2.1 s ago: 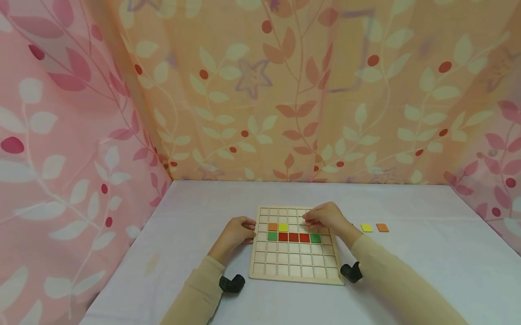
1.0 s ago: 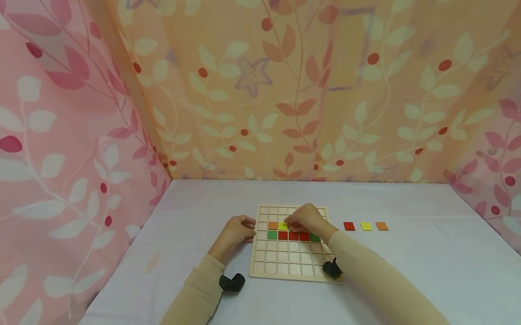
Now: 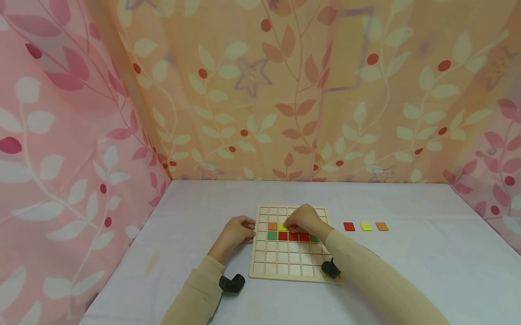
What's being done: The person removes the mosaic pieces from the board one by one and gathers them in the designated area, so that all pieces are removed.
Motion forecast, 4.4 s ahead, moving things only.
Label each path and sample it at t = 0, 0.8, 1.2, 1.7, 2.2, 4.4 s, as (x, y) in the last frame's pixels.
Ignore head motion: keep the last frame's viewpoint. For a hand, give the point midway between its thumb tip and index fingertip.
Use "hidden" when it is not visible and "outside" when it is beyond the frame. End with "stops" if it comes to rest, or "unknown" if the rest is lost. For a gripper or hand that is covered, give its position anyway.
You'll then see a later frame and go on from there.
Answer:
yellow square tile: (282, 227) (283, 225) (294, 223) (319, 219) (343, 217) hidden
right hand: (284, 225) (284, 222) (296, 219) (320, 215) (345, 214) unknown

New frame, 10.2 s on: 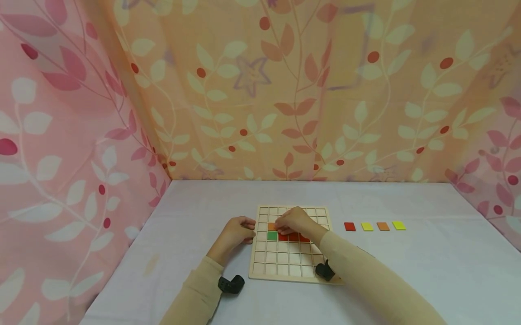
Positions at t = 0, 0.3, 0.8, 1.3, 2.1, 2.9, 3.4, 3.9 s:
orange square tile: (272, 227) (272, 226) (271, 225) (271, 225) (293, 218) (321, 218) (339, 215) (358, 214)
right hand: (273, 225) (274, 225) (274, 223) (271, 224) (294, 216) (322, 214) (341, 213) (361, 213)

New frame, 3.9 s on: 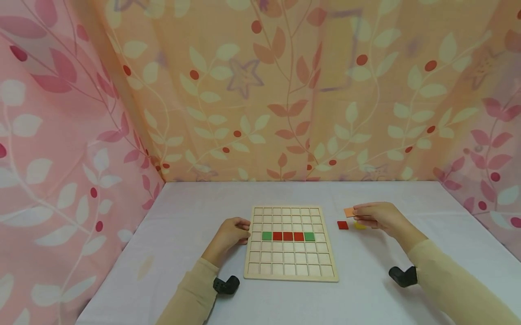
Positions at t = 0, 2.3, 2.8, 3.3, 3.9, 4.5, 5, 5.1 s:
orange square tile: (350, 212) hidden hidden hidden (404, 222) stops

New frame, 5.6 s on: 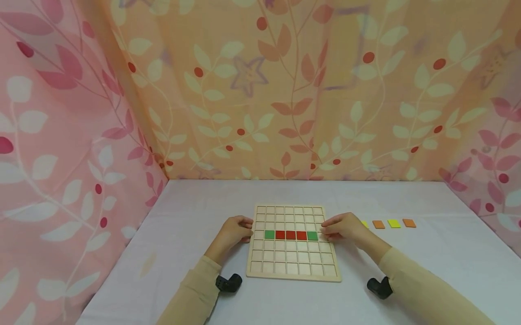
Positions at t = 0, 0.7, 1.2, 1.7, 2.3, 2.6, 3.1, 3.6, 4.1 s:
green square tile: (313, 236) (313, 236) (312, 236) (311, 235) (312, 235) (315, 235) (332, 234) (348, 237) (351, 238)
right hand: (321, 231) (316, 236) (315, 236) (314, 235) (313, 234) (317, 232) (335, 233) (350, 236) (354, 237)

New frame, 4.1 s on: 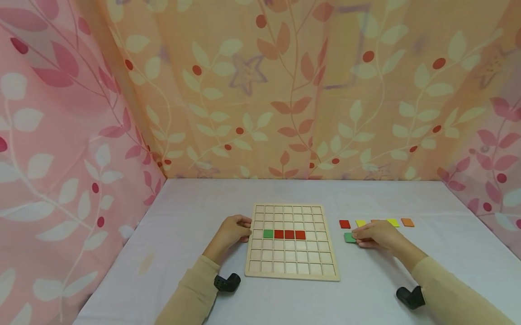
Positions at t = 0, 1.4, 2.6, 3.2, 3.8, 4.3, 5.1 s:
right hand: (352, 236) (351, 240) (347, 231) (316, 236) (305, 238) (303, 238) (302, 236)

